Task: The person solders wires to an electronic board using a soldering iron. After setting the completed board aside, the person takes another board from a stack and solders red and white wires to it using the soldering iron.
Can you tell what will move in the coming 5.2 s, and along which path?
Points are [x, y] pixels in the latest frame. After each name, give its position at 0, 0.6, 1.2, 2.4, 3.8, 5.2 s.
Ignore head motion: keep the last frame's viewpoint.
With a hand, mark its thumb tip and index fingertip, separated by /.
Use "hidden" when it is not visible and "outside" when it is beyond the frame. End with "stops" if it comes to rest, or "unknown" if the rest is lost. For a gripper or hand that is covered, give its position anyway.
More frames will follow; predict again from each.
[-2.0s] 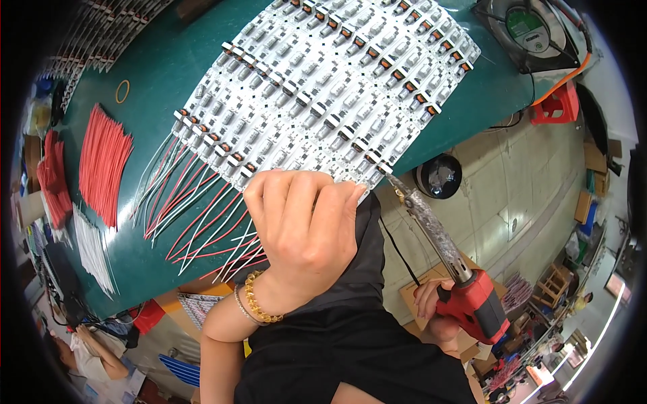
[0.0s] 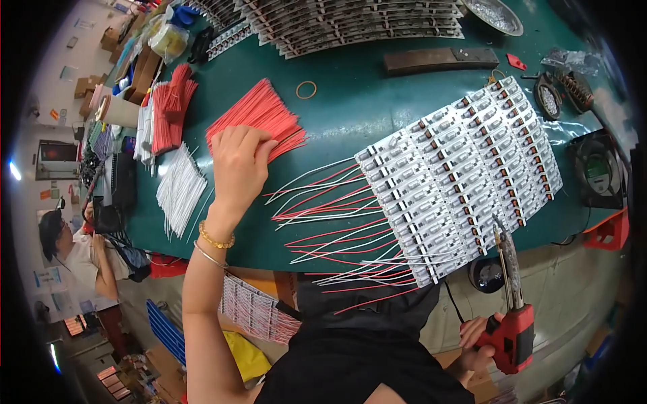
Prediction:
red and black soldering gun: [515, 313] [527, 306] [515, 319] [487, 342] [489, 327] [494, 317]
small bunch of white wires: hidden hidden [349, 202] [450, 239] [445, 228] [438, 218]
left hand: [271, 144]/[264, 129] [190, 182]/[185, 177] [336, 203]/[336, 199] [444, 237]/[444, 234] [442, 226]/[440, 225] [438, 219]/[434, 211]
right hand: [491, 355]/[501, 307] [500, 346]/[512, 299] [488, 355]/[497, 303] [447, 359]/[451, 359] [460, 344]/[457, 349] [461, 342]/[460, 344]

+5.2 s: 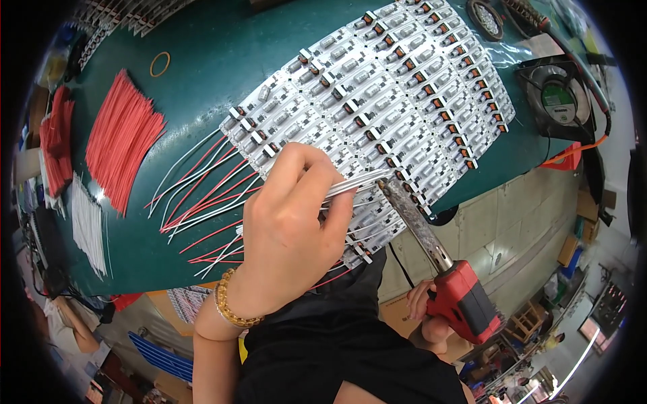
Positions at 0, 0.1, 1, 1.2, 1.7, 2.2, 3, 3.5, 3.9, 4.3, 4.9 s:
red and black soldering gun: [451, 276] [448, 277] [465, 276] [460, 271] [446, 272] [463, 266] [449, 256] [452, 261] [459, 250] [454, 247] [446, 257]
small bunch of white wires: [339, 189] [337, 187] [329, 178] [329, 176] [328, 180] [339, 180] [317, 164] [319, 163] [285, 150] [299, 146] [304, 150]
left hand: [340, 189]/[330, 181] [340, 190]/[332, 181] [337, 182]/[328, 176] [330, 178]/[324, 175] [329, 180]/[323, 180] [334, 183]/[327, 178] [324, 166]/[315, 162] [328, 165]/[317, 161] [288, 152]/[280, 142] [315, 155]/[300, 144] [315, 158]/[304, 146]
right hand: [418, 312]/[419, 312] [415, 310]/[417, 311] [450, 335]/[440, 263] [435, 321]/[425, 309] [413, 311]/[416, 309] [450, 322]/[440, 261] [416, 296]/[415, 292] [416, 290]/[413, 289] [442, 314]/[433, 243] [425, 299]/[432, 256] [408, 290]/[407, 285]

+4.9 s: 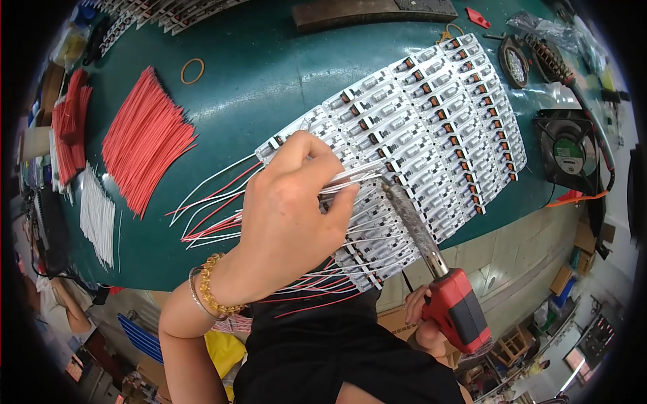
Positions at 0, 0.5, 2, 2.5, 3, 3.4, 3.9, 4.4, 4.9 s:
red and black soldering gun: [445, 283] [457, 277] [454, 267] [454, 260] [446, 262] [448, 272] [454, 275] [457, 254] [450, 256]
small bunch of white wires: [336, 182] [338, 181] [334, 168] [312, 138] [326, 150] [330, 153] [323, 150] stops
left hand: [345, 191]/[337, 178] [346, 190]/[341, 174] [339, 175]/[331, 161] [328, 148]/[315, 148] [333, 159]/[319, 150] [338, 159]/[326, 151] [330, 165]/[318, 157] [323, 151]/[312, 144] [325, 151]/[314, 148]
right hand: [406, 309]/[406, 305] [421, 325]/[423, 294] [431, 328]/[435, 261] [431, 330]/[430, 251] [404, 289]/[403, 287] [413, 291]/[413, 297] [412, 294]/[415, 302] [413, 287]/[412, 280] [415, 288]/[414, 281]

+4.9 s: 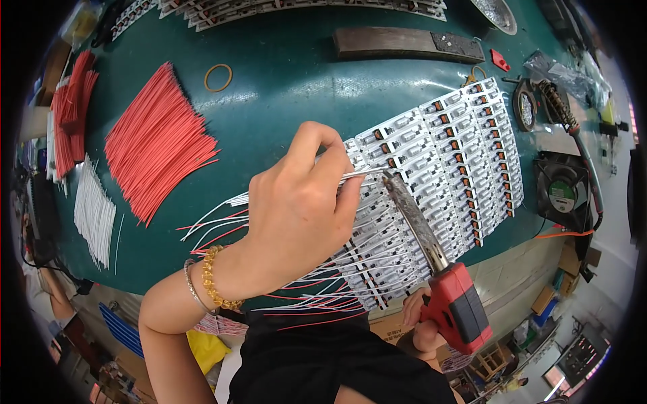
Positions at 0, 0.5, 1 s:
red and black soldering gun: [445, 278] [496, 302] [462, 261]
small bunch of white wires: [346, 176] [349, 172] [335, 159]
left hand: [350, 179]/[341, 176] [352, 178]/[342, 166] [341, 161]/[333, 157]
right hand: [410, 304]/[410, 299] [456, 354]/[465, 285] [450, 327]/[439, 263]

